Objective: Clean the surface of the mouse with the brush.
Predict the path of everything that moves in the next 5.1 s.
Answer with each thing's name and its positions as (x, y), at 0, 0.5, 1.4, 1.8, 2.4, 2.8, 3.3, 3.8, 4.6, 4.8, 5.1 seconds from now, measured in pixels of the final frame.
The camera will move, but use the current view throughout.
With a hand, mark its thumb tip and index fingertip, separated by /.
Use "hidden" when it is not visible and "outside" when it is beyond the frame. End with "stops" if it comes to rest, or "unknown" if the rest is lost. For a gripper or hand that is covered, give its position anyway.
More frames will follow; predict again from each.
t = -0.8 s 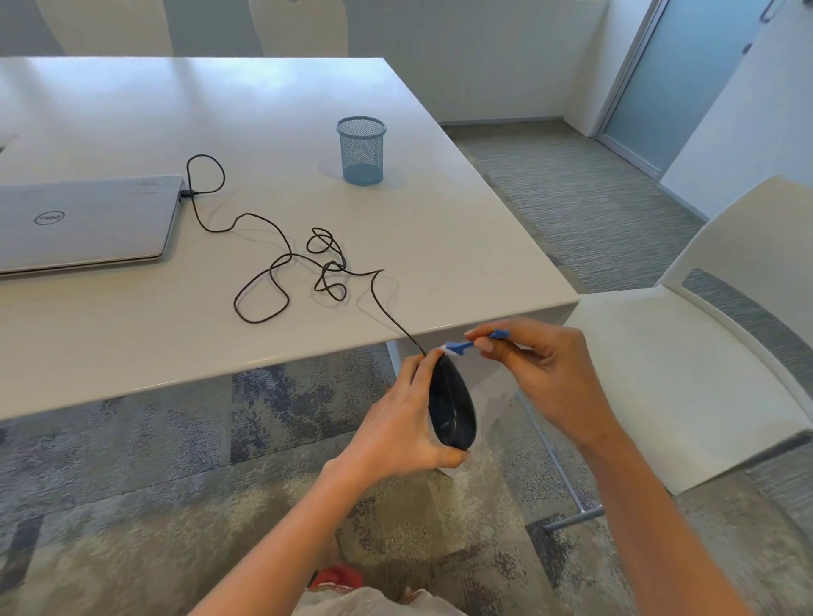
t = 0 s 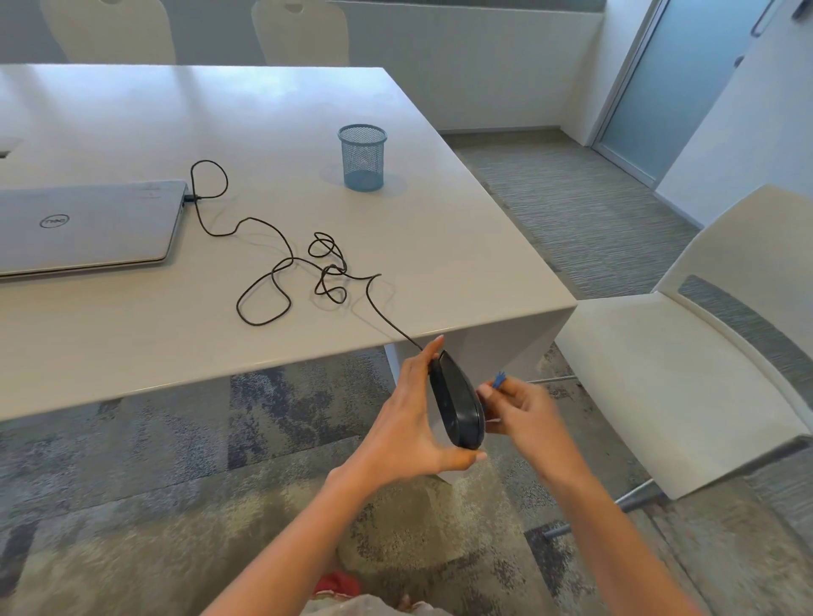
black wired mouse: (457, 401) (455, 402) (443, 413) (445, 409) (446, 407) (444, 402) stops
small blue brush: (493, 387) (479, 405) (477, 399) (473, 356) (464, 378) (506, 350) (503, 346) (502, 362) (503, 387) (528, 390) (534, 394)
left hand: (484, 453)/(444, 339) (482, 456)/(441, 347) (460, 472)/(428, 357) (465, 468)/(431, 352) (467, 463)/(429, 349) (466, 458)/(425, 346) (473, 460)/(431, 346) (471, 453)/(429, 343) stops
right hand: (481, 390)/(468, 397) (470, 399)/(453, 405) (463, 405)/(459, 392) (472, 367)/(465, 352) (475, 367)/(468, 356) (504, 340)/(499, 334) (503, 329)/(495, 329) (511, 348)/(506, 346) (520, 371)/(504, 388) (530, 372)/(513, 391) (531, 380)/(523, 394)

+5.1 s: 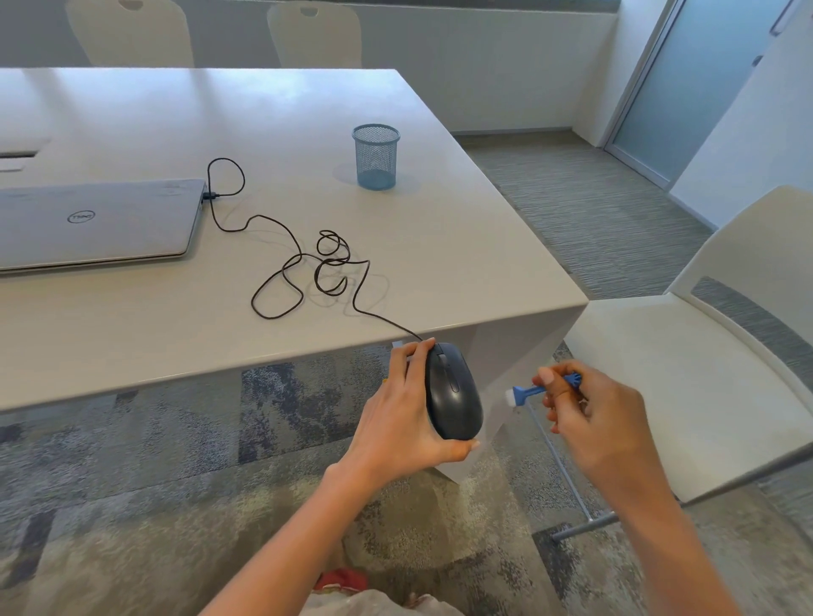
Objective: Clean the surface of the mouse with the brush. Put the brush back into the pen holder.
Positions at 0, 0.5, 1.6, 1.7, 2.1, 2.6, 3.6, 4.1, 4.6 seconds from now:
black wired mouse: (453, 392) (454, 381) (388, 296) (380, 286) (349, 259) (323, 225) (331, 221) stops
small blue brush: (544, 387) (486, 430) (553, 273) (549, 262) (497, 199) (418, 150) (379, 132) (370, 125) (370, 125)
left hand: (481, 447)/(435, 339) (482, 438)/(434, 332) (418, 342)/(367, 253) (408, 328)/(358, 244) (371, 296)/(337, 224) (340, 258)/(316, 191) (351, 252)/(317, 188) (352, 248)/(317, 187) (349, 245)/(315, 188)
right hand: (541, 373)/(533, 387) (487, 422)/(481, 429) (568, 275)/(551, 271) (561, 262)/(546, 257) (507, 203)/(497, 199) (431, 155)/(421, 148) (378, 125)/(388, 117) (386, 107)/(394, 103) (343, 190)/(342, 202)

